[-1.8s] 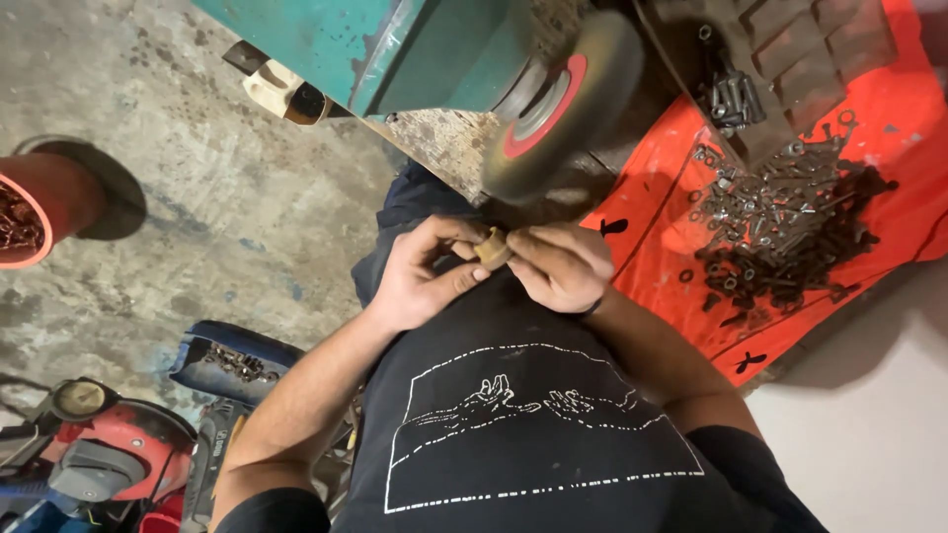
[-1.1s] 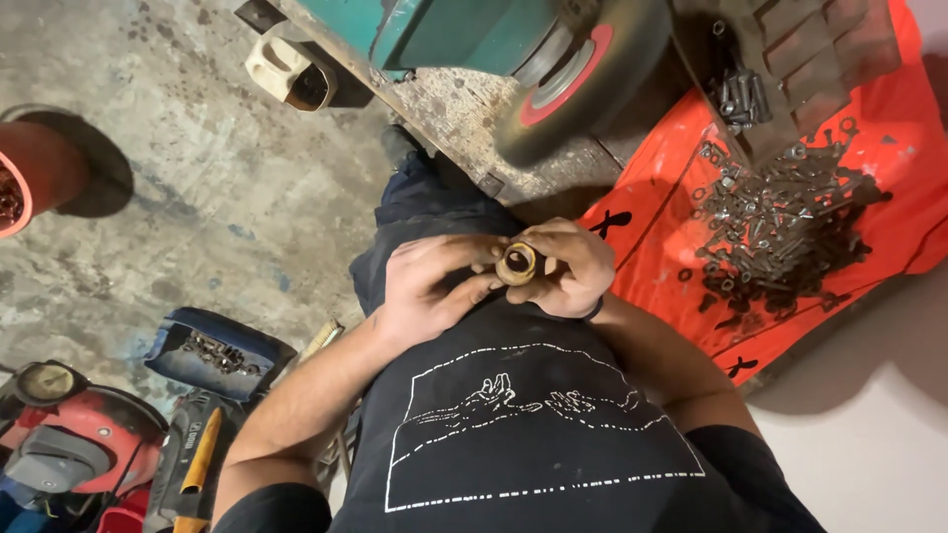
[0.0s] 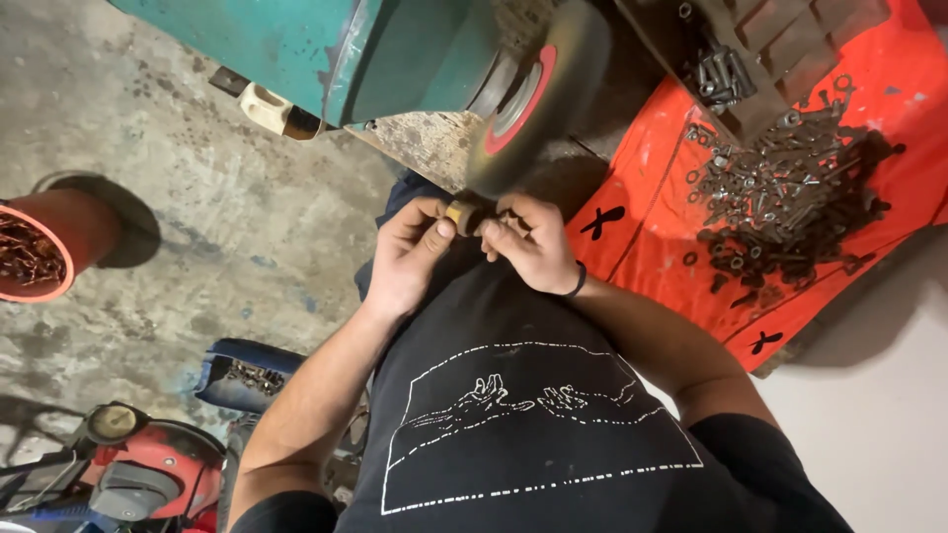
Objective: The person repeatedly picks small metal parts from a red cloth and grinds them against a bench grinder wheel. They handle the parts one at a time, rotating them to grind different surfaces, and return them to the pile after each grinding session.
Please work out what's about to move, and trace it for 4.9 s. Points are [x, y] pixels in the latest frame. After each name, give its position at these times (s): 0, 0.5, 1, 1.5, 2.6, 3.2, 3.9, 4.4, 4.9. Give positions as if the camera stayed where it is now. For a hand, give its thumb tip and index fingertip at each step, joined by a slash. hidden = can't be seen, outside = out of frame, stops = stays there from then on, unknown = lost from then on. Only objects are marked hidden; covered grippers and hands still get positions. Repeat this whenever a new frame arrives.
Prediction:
small brass pipe fitting: [465, 218] [478, 210] stops
left hand: [446, 226]/[454, 222] [467, 222]/[461, 212] [470, 213]/[464, 209] [466, 202]/[466, 204] [468, 226]/[463, 218] [468, 219]/[464, 216] [466, 221]/[464, 215] [475, 223]/[464, 218] [475, 218]/[463, 218]
right hand: [491, 222]/[488, 216] [481, 204]/[479, 201] [485, 204]/[479, 214] [485, 201]/[482, 216] [490, 205]/[490, 201] [480, 209]/[472, 225] [482, 202]/[484, 211] stops

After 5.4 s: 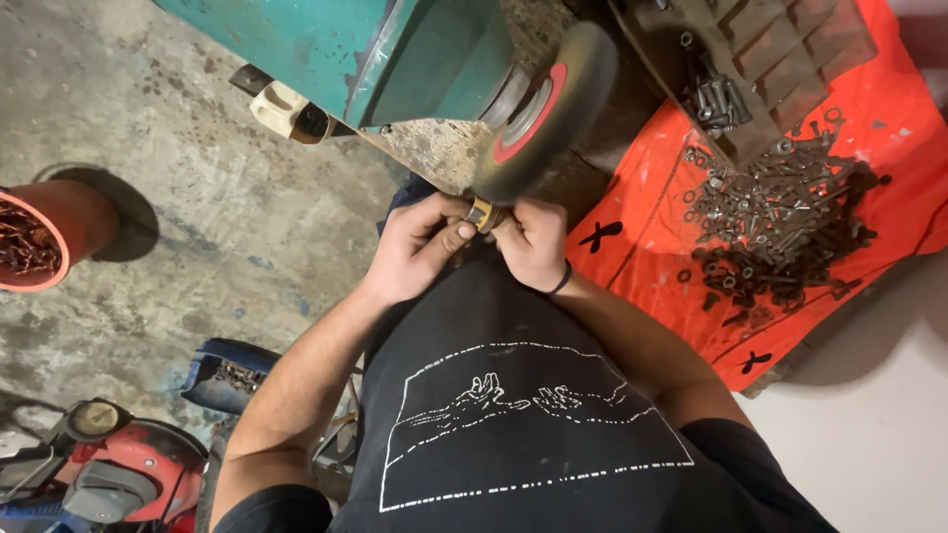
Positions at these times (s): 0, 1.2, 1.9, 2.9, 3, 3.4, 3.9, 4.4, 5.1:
left hand: [470, 228]/[470, 219] [475, 229]/[475, 218] [480, 201]/[472, 204] [480, 228]/[474, 218] [481, 223]/[475, 214] [483, 220]/[476, 214] [480, 220]/[475, 218] [472, 221]/[467, 209] [480, 213]/[471, 212]
right hand: [492, 209]/[491, 198] [491, 207]/[491, 218] [490, 204]/[492, 213] [498, 214]/[492, 229] [501, 211]/[493, 223] [500, 210]/[492, 226] [496, 207]/[485, 223] [487, 208]/[480, 219] [495, 211]/[495, 219]

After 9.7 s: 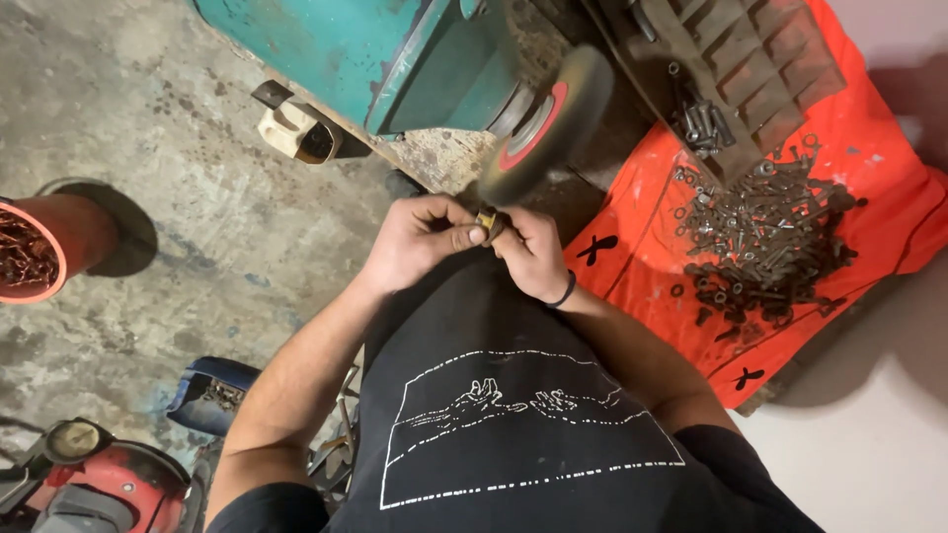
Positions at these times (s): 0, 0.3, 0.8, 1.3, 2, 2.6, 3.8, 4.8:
left hand: [480, 235]/[478, 232] [487, 235]/[484, 219] [489, 222]/[482, 215] [488, 220]/[481, 212] [484, 215]/[483, 215] [482, 227]/[478, 215] [490, 212]/[483, 210] [490, 222]/[485, 214]

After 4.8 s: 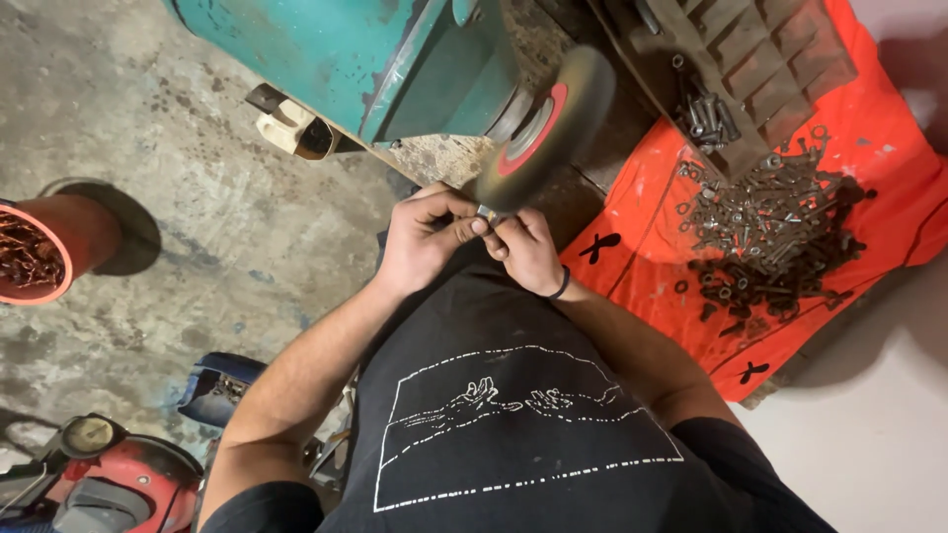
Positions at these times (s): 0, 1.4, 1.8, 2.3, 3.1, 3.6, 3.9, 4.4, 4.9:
small brass pipe fitting: [487, 215] [474, 206] [472, 202] [469, 206] [481, 207] [474, 205] [478, 205] stops
left hand: [482, 223]/[477, 216] [466, 221]/[460, 210] [463, 211]/[461, 213] [460, 207]/[456, 210] [473, 201]/[470, 207] [464, 210]/[465, 212] [468, 203]/[467, 210] [464, 204]/[460, 212] [470, 204]/[470, 214]
right hand: [496, 212]/[486, 223] [476, 209]/[472, 224] [476, 209]/[471, 225] [474, 208]/[467, 226] [484, 208]/[480, 229] [478, 208]/[476, 231] [480, 207]/[476, 227] [477, 207]/[470, 234] [485, 208]/[479, 230]

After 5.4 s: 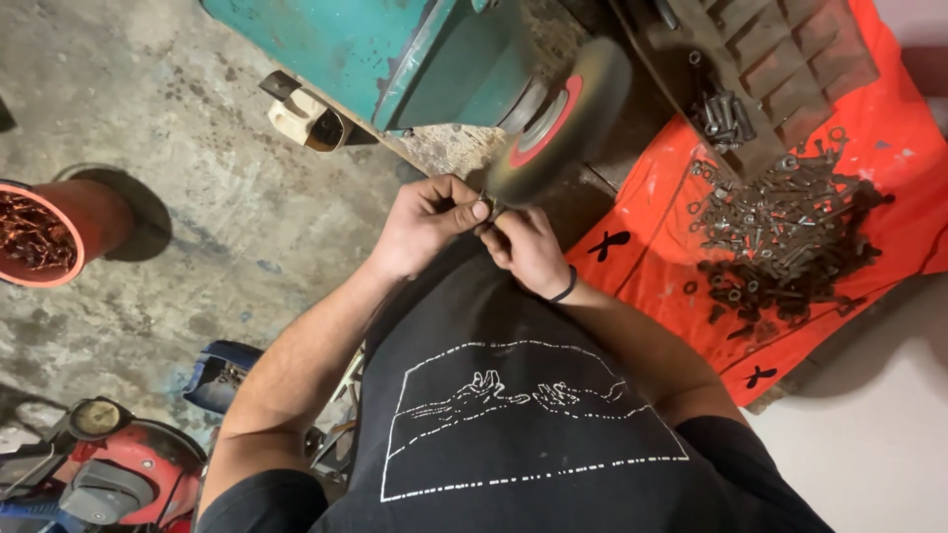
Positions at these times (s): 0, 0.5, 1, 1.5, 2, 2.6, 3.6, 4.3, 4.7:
left hand: [482, 207]/[482, 212] [482, 204]/[481, 212] [480, 208]/[478, 213] [478, 204]/[472, 218] [484, 215]/[480, 219] [475, 211]/[474, 218] [491, 219]/[495, 206] [479, 202]/[485, 184] [494, 205]/[499, 193]
right hand: [494, 208]/[486, 236] [496, 205]/[492, 227] [492, 209]/[484, 236] [492, 209]/[483, 229] [501, 216]/[496, 237] [491, 210]/[484, 234] [502, 223]/[511, 206] [494, 204]/[491, 205] [511, 205]/[510, 208]

